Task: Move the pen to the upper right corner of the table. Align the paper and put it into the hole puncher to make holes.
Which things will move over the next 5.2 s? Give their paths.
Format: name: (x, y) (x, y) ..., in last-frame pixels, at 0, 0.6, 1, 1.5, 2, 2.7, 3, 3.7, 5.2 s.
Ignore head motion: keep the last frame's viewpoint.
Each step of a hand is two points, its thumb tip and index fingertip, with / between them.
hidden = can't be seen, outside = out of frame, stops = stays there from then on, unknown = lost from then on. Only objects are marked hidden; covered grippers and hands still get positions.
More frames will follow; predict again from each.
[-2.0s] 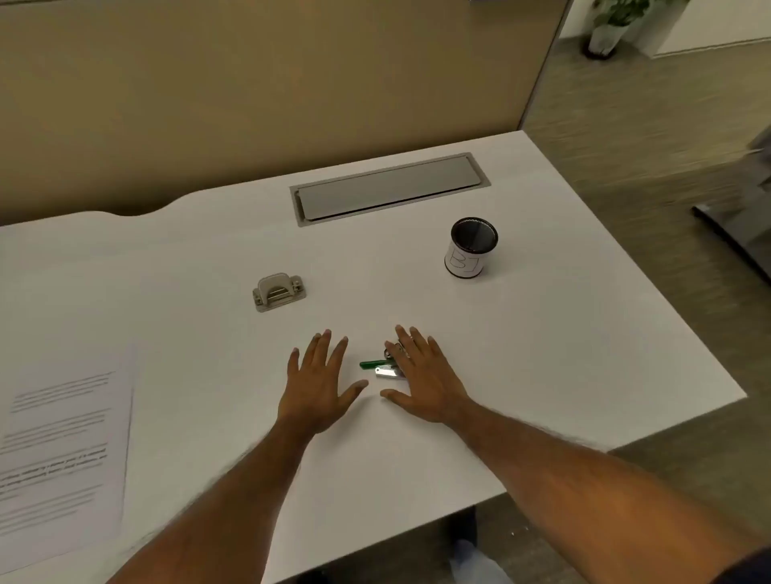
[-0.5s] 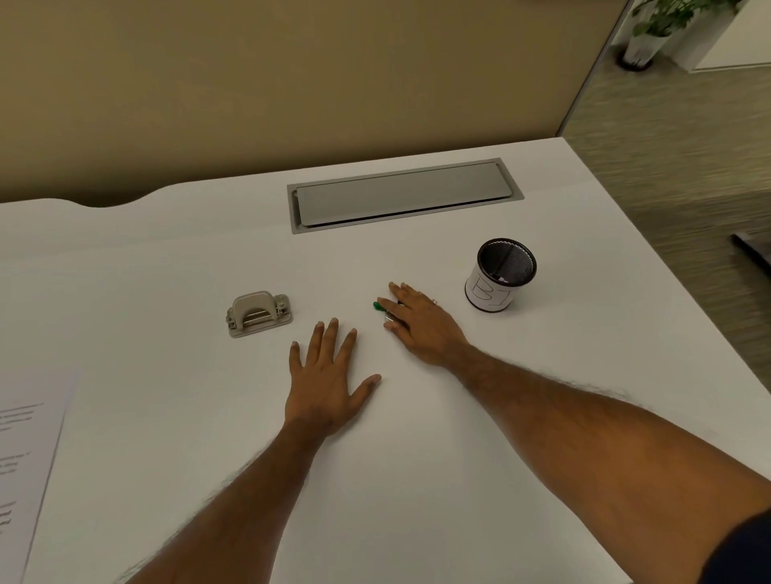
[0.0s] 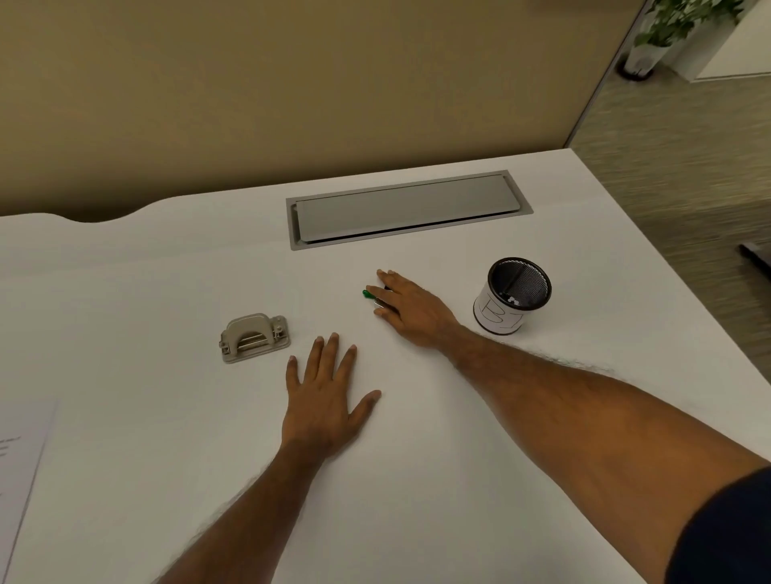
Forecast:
bunch of pens and binder clips: (378, 299) (381, 279) (395, 282) stops
stack of printed paper: (17, 482) (17, 482) (17, 482) (17, 482) (17, 482) (17, 482) (17, 482) (37, 521) (23, 519)
left hand: (374, 388)/(351, 343) (375, 386)/(354, 343) (374, 386)/(350, 339) (338, 443)/(313, 380) (265, 515)/(232, 447) outside outside outside outside
right hand: (380, 305)/(372, 282) (372, 287)/(374, 257) (377, 302)/(387, 258) (358, 402)/(371, 341) (302, 493)/(324, 420) outside/(70, 498) outside/(29, 502) outside/(31, 525) outside/(9, 534)

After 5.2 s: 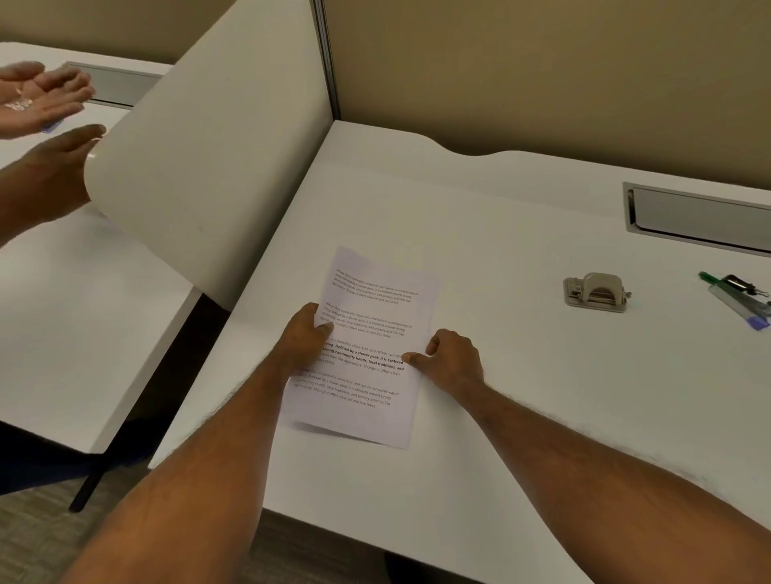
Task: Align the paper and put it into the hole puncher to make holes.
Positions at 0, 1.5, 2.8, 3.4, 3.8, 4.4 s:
stack of printed paper: (364, 347) (485, 368) (599, 369) (604, 398) (605, 393) (600, 393)
left hand: (329, 320)/(326, 313) (444, 342)/(442, 321) (543, 389)/(525, 362) (529, 374)/(532, 358) (536, 361)/(537, 343) (531, 344)/(521, 336)
right hand: (405, 353)/(431, 354) (540, 359)/(531, 343) (645, 391)/(647, 372) (714, 392)/(689, 392) (696, 396)/(687, 385) (692, 393)/(684, 387)

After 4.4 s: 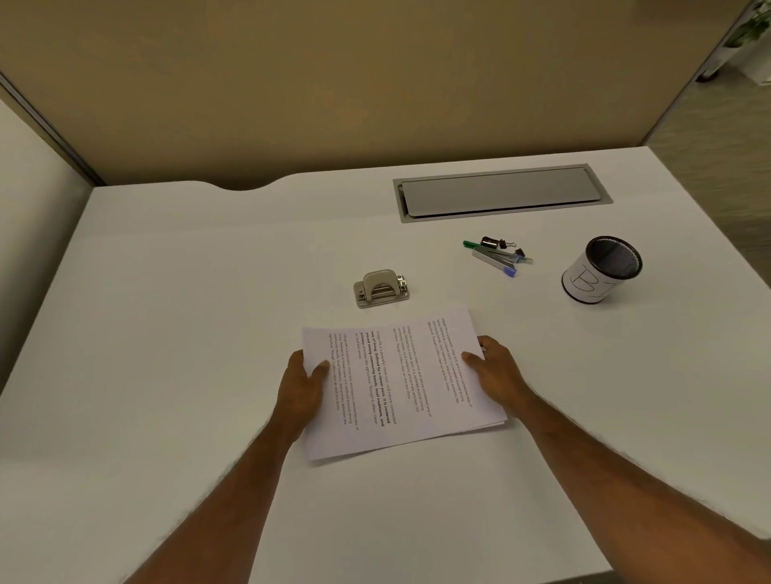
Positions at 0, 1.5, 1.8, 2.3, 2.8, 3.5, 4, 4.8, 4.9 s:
stack of printed paper: (399, 380) (394, 347) (394, 352) (390, 345) (383, 348) stops
left hand: (323, 360)/(319, 355) (313, 330)/(317, 328) (313, 333)/(322, 332) (310, 327)/(320, 326) (308, 325)/(313, 326) (306, 326)/(314, 325) (303, 324)/(311, 323) (308, 323)/(303, 323) (308, 323)/(304, 323)
right hand: (466, 352)/(465, 347) (462, 316)/(462, 311) (463, 320)/(462, 313) (454, 312)/(457, 304) (385, 295)/(387, 267) (390, 282)/(374, 274) (382, 279)/(374, 270) (347, 256)/(360, 260) (347, 259)/(358, 262)

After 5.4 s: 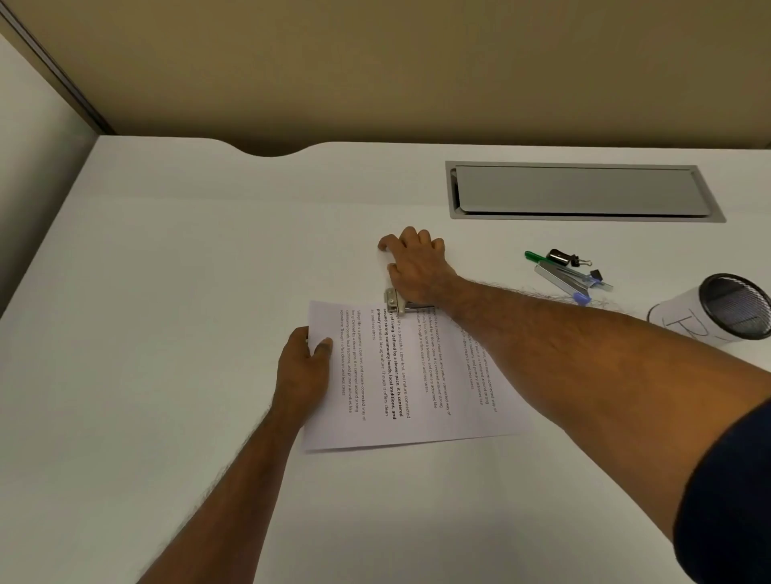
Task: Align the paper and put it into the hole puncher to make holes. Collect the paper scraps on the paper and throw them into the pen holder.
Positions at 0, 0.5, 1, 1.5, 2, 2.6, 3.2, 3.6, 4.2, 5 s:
stack of printed paper: (410, 373) (410, 372) (412, 369) (412, 368) (422, 383) (422, 399) (428, 416) (438, 384) (427, 376) (410, 422)
left hand: (323, 337)/(320, 334) (322, 337)/(321, 335) (324, 337)/(322, 331) (325, 337)/(322, 333) (328, 352)/(330, 347) (318, 373)/(328, 369) (312, 403)/(318, 390) (324, 437)/(315, 406) (336, 381)/(342, 364) (340, 413)/(318, 392)
right hand: (395, 265)/(386, 245) (390, 262)/(386, 238) (374, 266)/(383, 240) (476, 284)/(481, 272) (489, 337)/(499, 304) (576, 395)/(569, 403) (529, 446)/(511, 410) (474, 424)/(491, 379) (477, 406)/(499, 378) (461, 426)/(485, 399)

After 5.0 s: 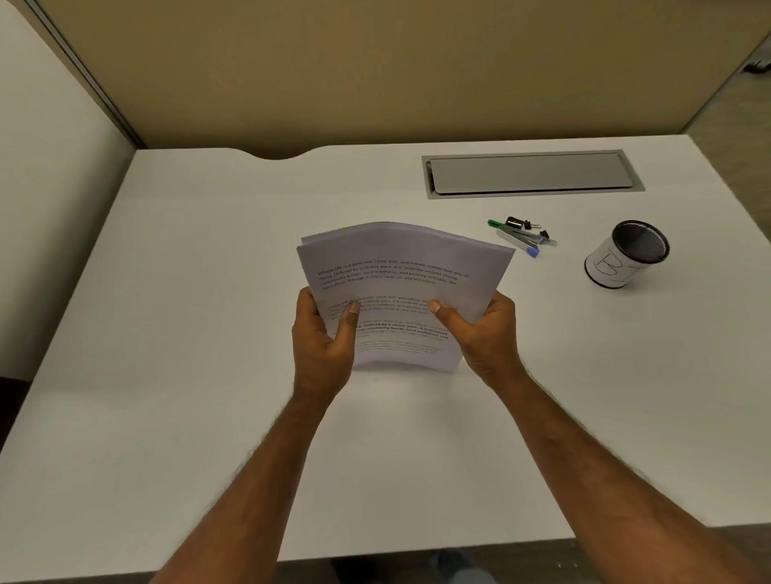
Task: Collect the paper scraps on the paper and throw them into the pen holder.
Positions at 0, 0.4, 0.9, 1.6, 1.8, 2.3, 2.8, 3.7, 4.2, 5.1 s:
stack of printed paper: (400, 301) (399, 307) (408, 302) (412, 304) (408, 303) (412, 261) (406, 276) (392, 270) (399, 276) (386, 341)
left hand: (353, 303)/(340, 285) (358, 311)/(339, 292) (358, 304)/(349, 286) (367, 296)/(351, 271) (357, 293)/(351, 274) (345, 253)/(338, 222) (337, 278)/(346, 276) (334, 301)/(336, 278) (309, 294)/(290, 269) (313, 372)/(306, 349)
right hand: (433, 301)/(445, 278) (433, 306)/(445, 281) (441, 307)/(452, 281) (443, 297)/(463, 266) (445, 293)/(462, 268) (469, 273)/(467, 255) (468, 281)/(468, 277) (482, 335)/(476, 322) (484, 321)/(483, 295) (459, 354)/(465, 340)

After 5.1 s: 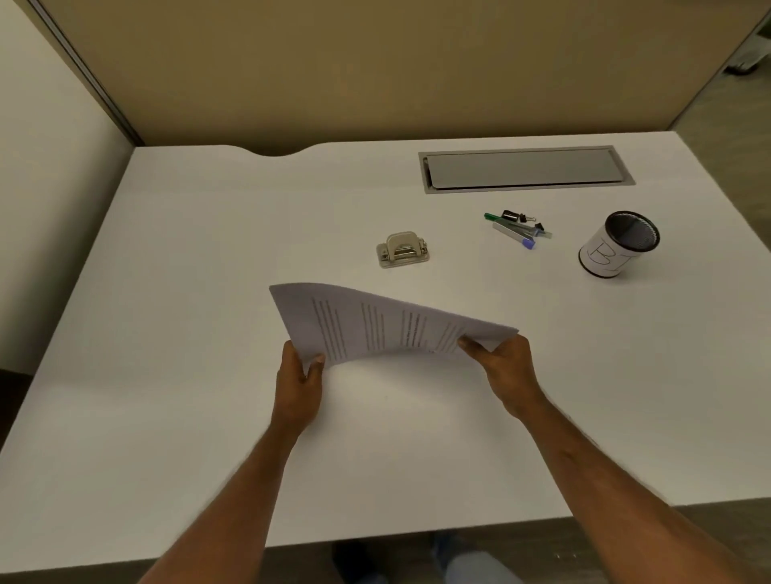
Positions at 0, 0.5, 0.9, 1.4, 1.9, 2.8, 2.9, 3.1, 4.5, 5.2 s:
stack of printed paper: (388, 328) (411, 282) (410, 290) (402, 307) (372, 320) (233, 342) (229, 345) (218, 350) (209, 352) (209, 352)
left hand: (316, 360)/(309, 338) (308, 296)/(289, 281) (368, 317)/(383, 315) (344, 323)/(355, 311) (312, 326)/(317, 317) (174, 340)/(183, 341) (168, 343)/(174, 344) (159, 352)/(163, 351) (318, 376)/(309, 354) (404, 376)/(351, 337)
right hand: (460, 339)/(466, 324) (474, 320)/(475, 296) (456, 343)/(452, 329) (497, 313)/(471, 318) (420, 319)/(412, 313) (274, 333)/(273, 333) (266, 337)/(268, 336) (249, 339)/(267, 336) (324, 415)/(335, 361) (440, 364)/(450, 325)

